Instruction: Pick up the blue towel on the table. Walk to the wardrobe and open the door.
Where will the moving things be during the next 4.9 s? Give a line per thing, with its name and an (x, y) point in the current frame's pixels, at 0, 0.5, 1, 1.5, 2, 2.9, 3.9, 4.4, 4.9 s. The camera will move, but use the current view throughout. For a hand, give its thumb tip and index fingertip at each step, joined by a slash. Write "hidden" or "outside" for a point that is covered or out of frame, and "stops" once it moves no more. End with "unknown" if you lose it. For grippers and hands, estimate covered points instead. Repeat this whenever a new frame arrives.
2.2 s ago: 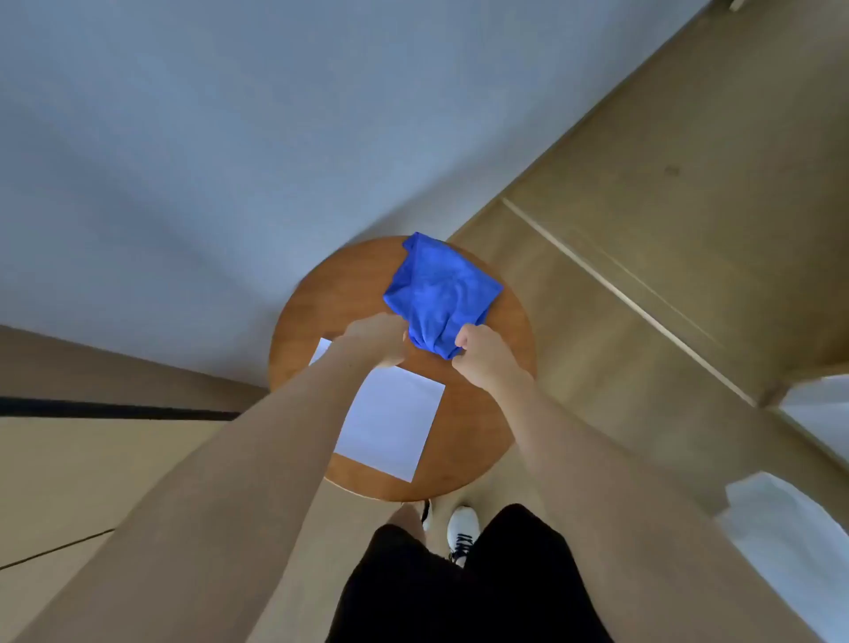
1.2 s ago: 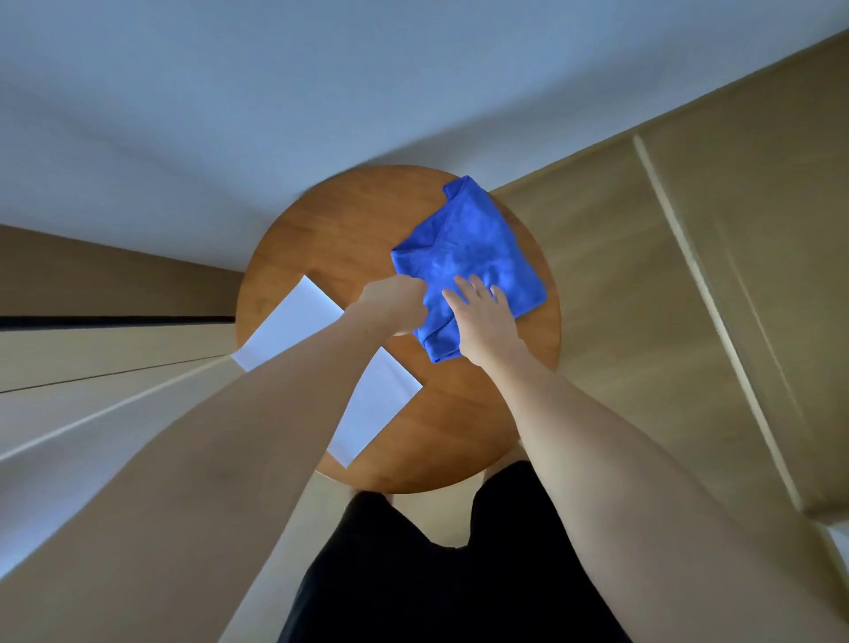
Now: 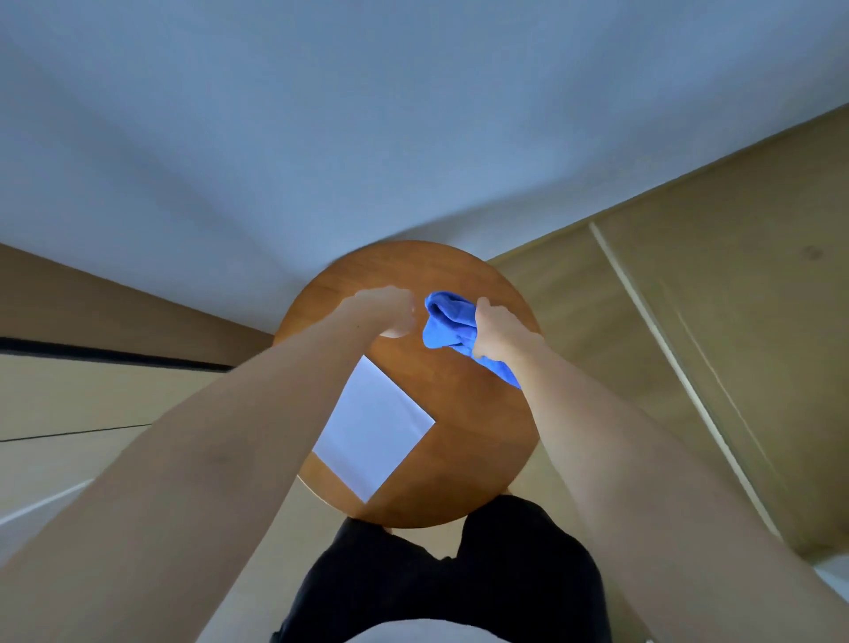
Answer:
blue towel: (459, 331) (515, 358) (643, 488) outside outside outside outside outside outside
left hand: (404, 312)/(401, 320) (455, 324)/(462, 315) (605, 425)/(582, 415) (819, 581)/(811, 591) outside outside outside outside unknown
right hand: (479, 352)/(483, 321) (515, 346)/(530, 343) (685, 518)/(704, 535) outside outside outside outside outside outside

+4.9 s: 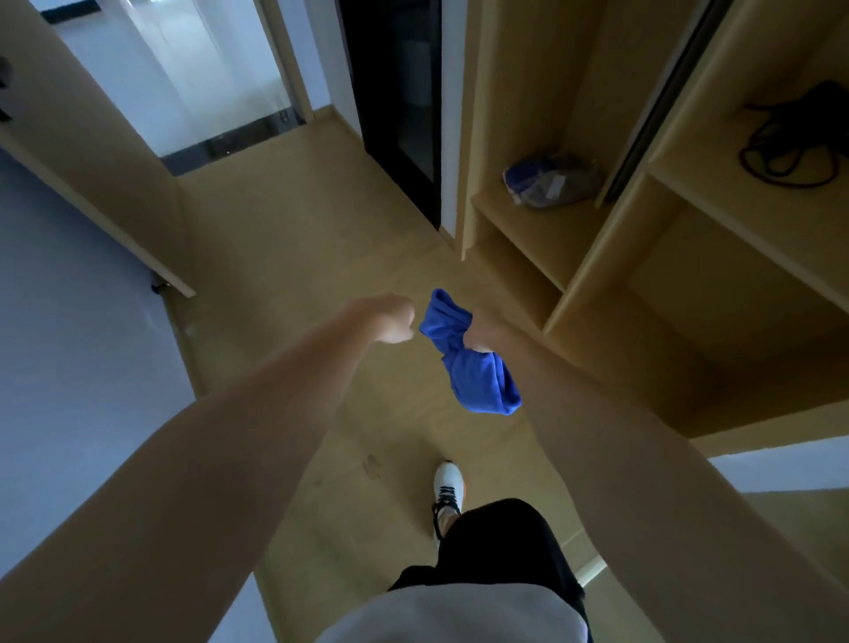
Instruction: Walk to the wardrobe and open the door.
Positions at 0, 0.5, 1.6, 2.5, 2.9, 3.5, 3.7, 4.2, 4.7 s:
blue towel: (470, 359) (486, 270) (570, 193) (646, 155) (682, 161) (835, 154) outside (827, 190) (799, 182)
right hand: (473, 337)/(475, 331) (495, 254)/(497, 243) (582, 175)/(598, 177) (665, 127)/(683, 125) (712, 131)/(727, 135) outside outside (755, 207)/(787, 192) (809, 142)/(806, 151)

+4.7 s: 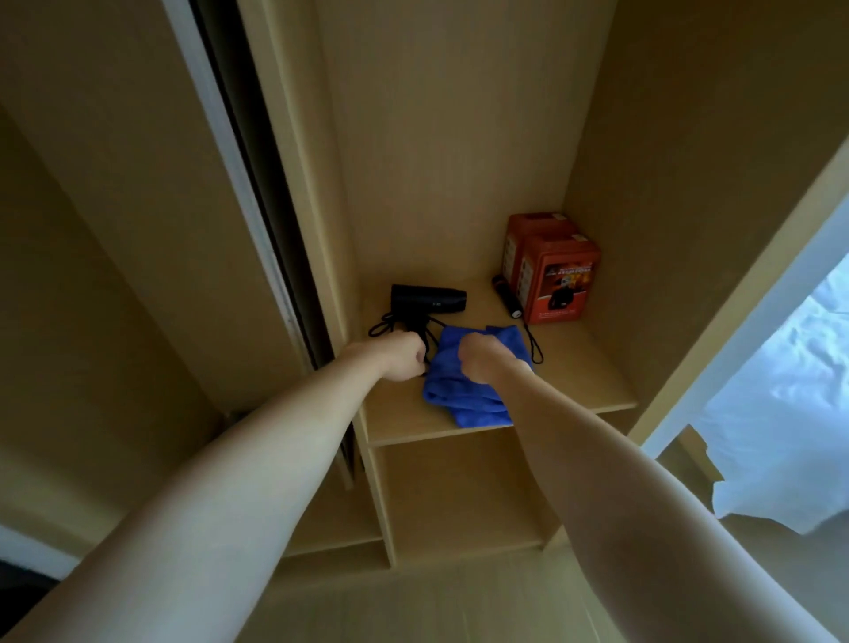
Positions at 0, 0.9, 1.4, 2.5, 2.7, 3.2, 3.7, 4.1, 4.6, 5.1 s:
tall framed mirror: (260, 232) (231, 207) (254, 181) (206, 228) (203, 248) (176, 313) (161, 367) (176, 379) (222, 338) (240, 265)
left hand: (418, 366)/(411, 376) (192, 381)/(201, 379) (206, 335)/(215, 336) (195, 402)/(209, 393) (191, 429)/(209, 397) (148, 527)/(169, 464) (154, 596)/(178, 519) (177, 609)/(197, 552) (198, 564)/(213, 543) (252, 466)/(247, 461)
right hand: (467, 364)/(466, 365) (297, 351)/(301, 340) (288, 308)/(304, 290) (273, 395)/(297, 351) (270, 430)/(289, 381) (251, 522)/(272, 466) (262, 578)/(282, 508) (304, 578)/(324, 504) (431, 524)/(441, 458) (477, 455)/(473, 424)

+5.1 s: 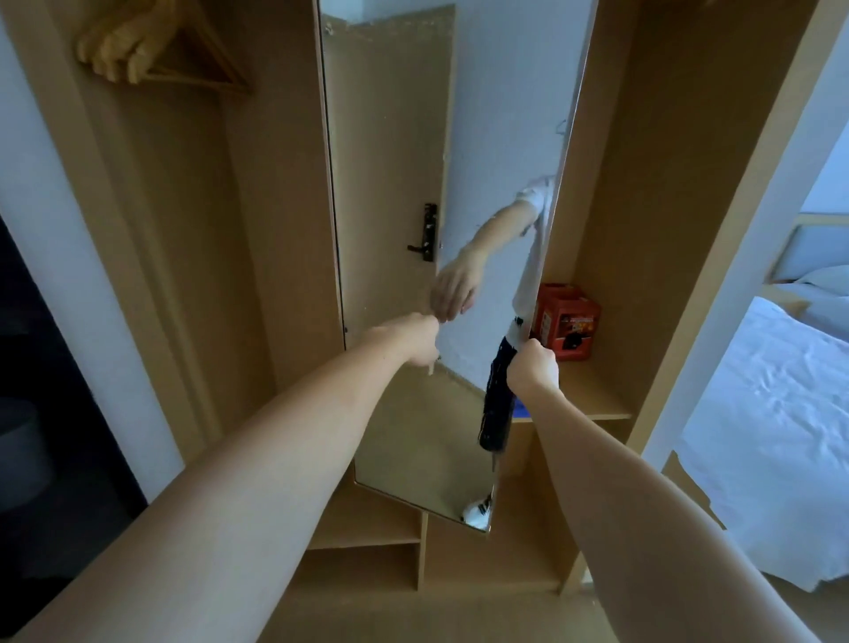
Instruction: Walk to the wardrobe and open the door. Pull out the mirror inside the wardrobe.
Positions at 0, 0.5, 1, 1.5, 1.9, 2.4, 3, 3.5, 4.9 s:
blue towel: (521, 408) (521, 408) (521, 408) (521, 408) (521, 408) (521, 408) (521, 408) (519, 380) (578, 455)
tall framed mirror: (444, 259) (440, 251) (436, 252) (431, 255) (430, 283) stops
left hand: (429, 349)/(423, 350) (432, 336)/(432, 341) (443, 337)/(440, 343) (449, 344)/(450, 348) (466, 373)/(469, 368) (530, 424)/(528, 425) (539, 399)/(540, 401) (522, 390)/(527, 393) (516, 381)/(511, 391)
right hand: (527, 370)/(524, 360) (531, 353)/(525, 347) (528, 342)/(521, 337) (520, 344)/(521, 330) (528, 380)/(527, 371) (575, 420)/(567, 420) (559, 402)/(556, 397) (539, 418)/(524, 392) (565, 420)/(573, 415)

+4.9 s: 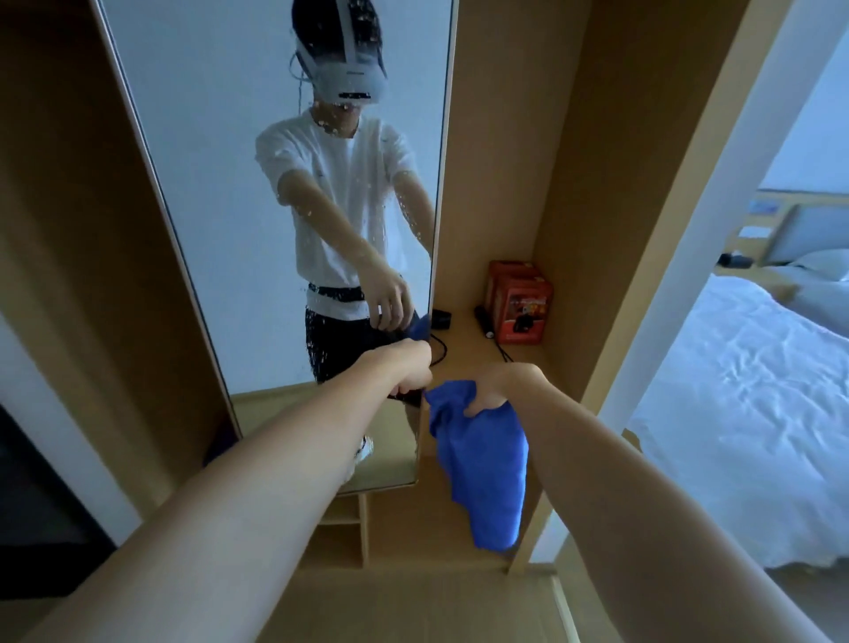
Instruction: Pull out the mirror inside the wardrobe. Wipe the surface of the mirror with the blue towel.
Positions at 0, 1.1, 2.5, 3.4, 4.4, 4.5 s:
blue towel: (483, 453) (366, 405) (219, 262) (176, 131) (220, 114) (215, 105)
tall framed mirror: (305, 232) (305, 232) (324, 247) (332, 225) (341, 216) (341, 217)
left hand: (416, 372)/(411, 382) (263, 331)/(259, 342) (117, 146)/(133, 138) (125, 85)/(133, 74) (124, 6)/(122, 10) (128, 17)/(128, 19)
right hand: (469, 416)/(484, 410) (354, 345)/(369, 345) (186, 139)/(190, 110) (197, 48)/(194, 32) outside outside

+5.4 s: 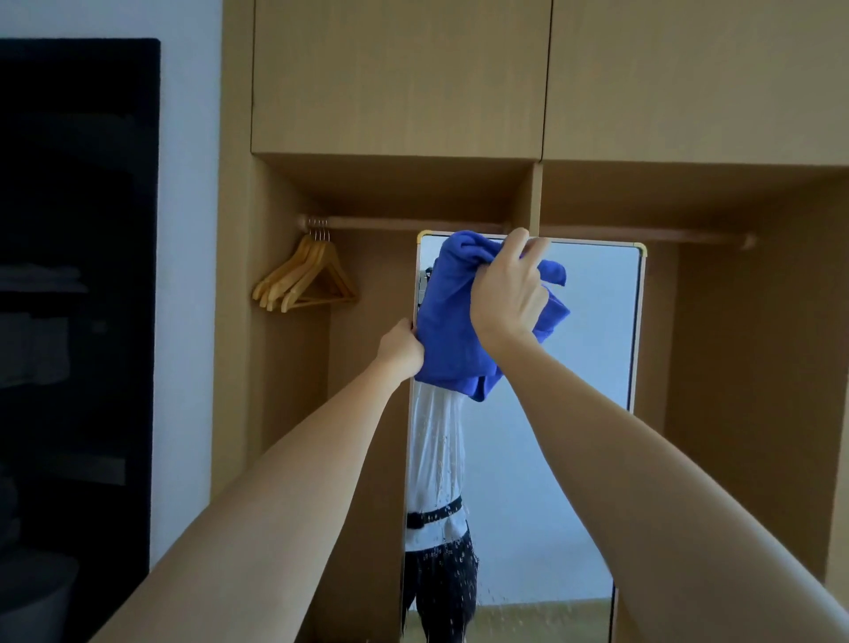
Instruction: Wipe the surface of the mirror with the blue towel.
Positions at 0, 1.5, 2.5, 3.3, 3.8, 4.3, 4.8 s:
blue towel: (472, 310) (473, 304) (467, 325) (480, 282) (500, 305) (504, 325) (518, 299)
tall framed mirror: (521, 437) (520, 433) (521, 430) (520, 440) (520, 440) (523, 426) (520, 415)
left hand: (414, 332)/(420, 339) (414, 333)/(413, 342) (416, 337)/(418, 339) (408, 344)/(403, 330) (416, 337)/(404, 323) (417, 293)/(415, 278) (421, 252)/(419, 234)
right hand: (507, 265)/(512, 255) (460, 324)/(456, 288) (458, 324)/(452, 299) (483, 278)/(477, 253) (503, 292)/(495, 273) (505, 315)/(498, 302) (518, 294)/(514, 272)

